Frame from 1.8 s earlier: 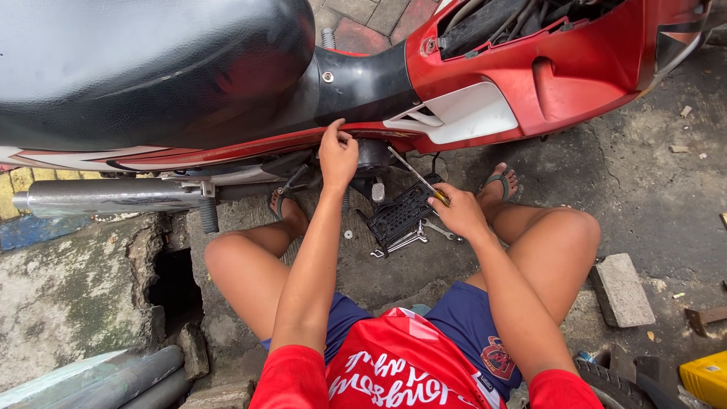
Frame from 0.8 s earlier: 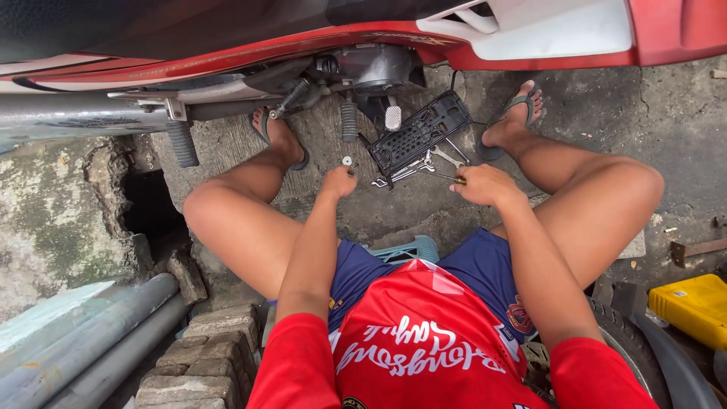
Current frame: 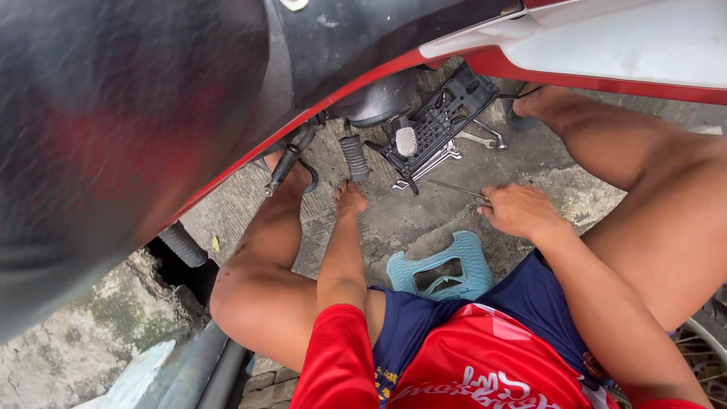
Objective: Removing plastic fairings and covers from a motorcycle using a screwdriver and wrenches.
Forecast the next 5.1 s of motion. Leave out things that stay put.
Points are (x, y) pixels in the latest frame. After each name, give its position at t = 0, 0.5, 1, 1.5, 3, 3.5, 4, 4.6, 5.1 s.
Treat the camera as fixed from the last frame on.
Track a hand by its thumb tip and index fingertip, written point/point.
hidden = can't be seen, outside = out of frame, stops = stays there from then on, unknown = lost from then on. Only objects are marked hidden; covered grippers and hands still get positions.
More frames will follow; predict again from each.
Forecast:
screwdriver with yellow handle: (462, 191) (458, 185) (458, 184) (457, 183) (563, 210) (570, 175) (573, 164) stops
small metal screw: hidden hidden hidden hidden (486, 79) (486, 32) (480, 24) stops
left hand: (361, 197)/(352, 183) (360, 190)/(348, 174) (362, 192)/(347, 177) (354, 188)/(352, 183) (484, 63)/(487, 66) (489, 23)/(494, 27) (479, 24)/(484, 33) (474, 20)/(477, 26) (476, 21)/(477, 28)
right hand: (485, 208)/(485, 197) (480, 204)/(481, 191) (478, 205)/(480, 194) (476, 204)/(481, 198) (572, 248)/(578, 221) (574, 220)/(578, 191) (579, 208)/(579, 177) stops

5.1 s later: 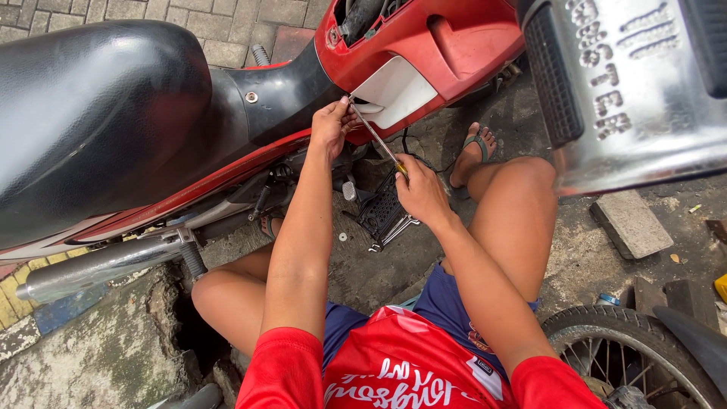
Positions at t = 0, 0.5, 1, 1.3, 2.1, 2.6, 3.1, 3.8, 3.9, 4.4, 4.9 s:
screwdriver with yellow handle: (382, 143) (378, 141) (374, 142) (375, 148) (371, 152) (367, 152) (366, 154) (369, 151) (367, 151) (364, 154) (369, 151)
left hand: (347, 97)/(353, 102) (344, 97)/(353, 99) (340, 100)/(349, 105) (320, 190)/(324, 185) (355, 240)/(354, 234) (350, 243)/(351, 237) (348, 197)/(354, 190) (372, 152)/(375, 145) (375, 152)/(373, 146) stops
right hand: (400, 173)/(396, 155) (394, 171)/(390, 154) (380, 169)/(386, 158) (380, 170)/(383, 167) (371, 174)/(379, 173) (369, 170)/(375, 177) (373, 167)/(372, 175) (372, 198)/(388, 184) (373, 192)/(381, 185) (366, 194)/(382, 183) (371, 192)/(387, 181)

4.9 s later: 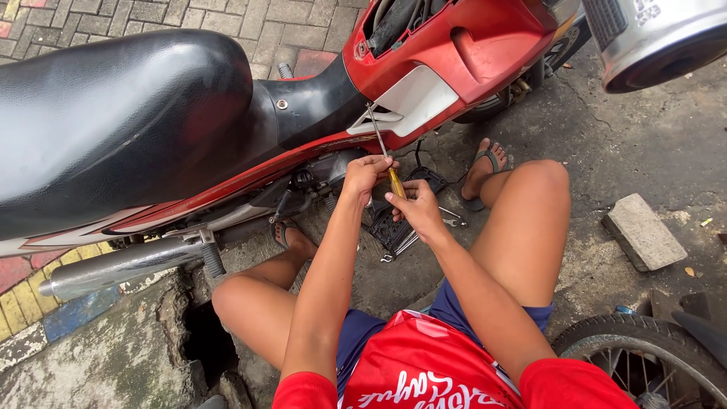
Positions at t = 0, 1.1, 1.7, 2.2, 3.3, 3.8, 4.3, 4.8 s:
left hand: (394, 158)/(393, 155) (392, 156)/(391, 156) (388, 155)/(391, 156) (392, 155)/(393, 154) (389, 150)/(397, 150) (384, 150)/(394, 150) stops
right hand: (388, 194)/(402, 185) (386, 198)/(400, 193) (392, 191)/(395, 194) (394, 191)/(399, 191) (403, 186)/(396, 191) (398, 186)/(387, 194) stops

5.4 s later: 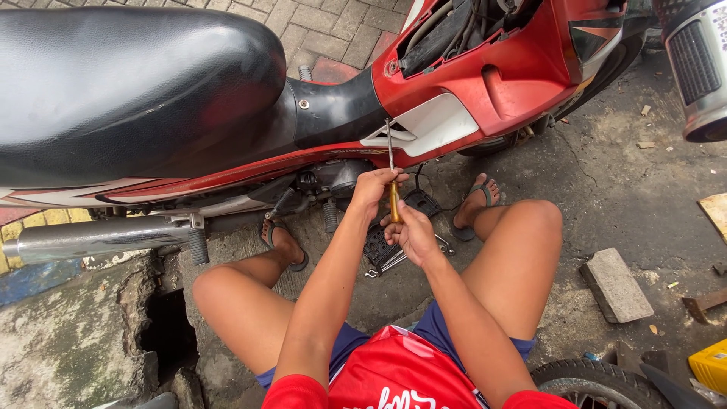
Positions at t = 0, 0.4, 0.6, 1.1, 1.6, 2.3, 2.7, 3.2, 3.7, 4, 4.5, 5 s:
right hand: (397, 205)/(389, 208) (401, 203)/(385, 207) (388, 212)/(393, 209) (393, 209)/(395, 209) (392, 210)/(393, 211) (400, 205)/(389, 210) (411, 198)/(394, 206) (407, 200)/(396, 209) (405, 197)/(399, 203) (406, 196)/(396, 201) (398, 195)/(395, 197) (403, 186)/(393, 192)

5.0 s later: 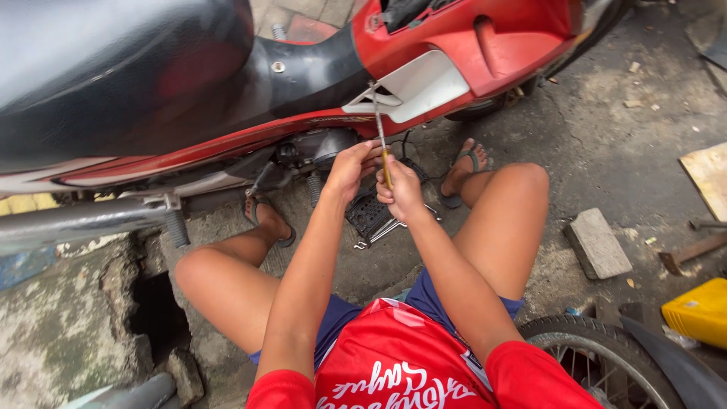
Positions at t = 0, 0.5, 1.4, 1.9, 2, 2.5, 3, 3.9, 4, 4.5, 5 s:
screwdriver with yellow handle: (383, 141) (377, 138) (372, 134) (373, 132) (373, 131) (377, 141) (393, 152) (402, 163) (402, 166) (374, 221) (377, 209)
left hand: (372, 142)/(382, 138) (368, 141)/(374, 133) (358, 142)/(361, 132) (361, 132)/(360, 111) (363, 135)/(361, 112) (363, 135)/(359, 116) (368, 118)/(362, 92) (328, 176)/(321, 201) (315, 206)/(321, 226) (355, 252)/(348, 252) (353, 247)/(347, 243)
right hand: (391, 156)/(380, 162) (382, 149)/(377, 160) (378, 150)/(373, 143) (377, 148)/(369, 140) (379, 148)/(370, 142) (381, 146)/(369, 140) (395, 165)/(386, 160) (398, 185)/(397, 176) (398, 189)/(399, 180) (384, 234)/(387, 226) (386, 229)/(389, 217)

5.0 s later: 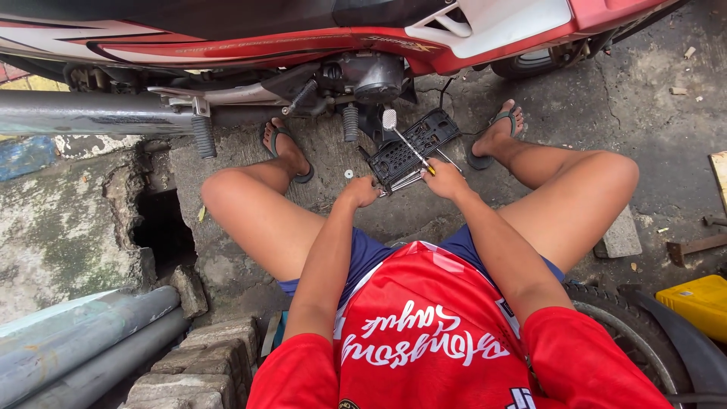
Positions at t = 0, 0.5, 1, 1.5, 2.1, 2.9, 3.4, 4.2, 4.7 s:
screwdriver with yellow handle: (416, 153) (413, 146) (412, 148) (411, 149) (409, 141) (406, 136) (401, 129) (407, 138) (418, 170)
left hand: (381, 190)/(374, 186) (380, 192)/(372, 187) (381, 192)/(372, 188) (381, 192)/(372, 187) (355, 167)/(344, 163) (344, 174)/(343, 176) (353, 176)/(355, 176) (355, 154)/(349, 159) (368, 198)/(365, 200)
right hand: (422, 175)/(425, 165) (424, 165)/(418, 150) (421, 165)/(415, 151) (419, 165)/(413, 150) (418, 159)/(412, 144) (419, 155)/(413, 143) (413, 148)/(409, 137) (413, 162)/(413, 146) (424, 188)/(430, 180)

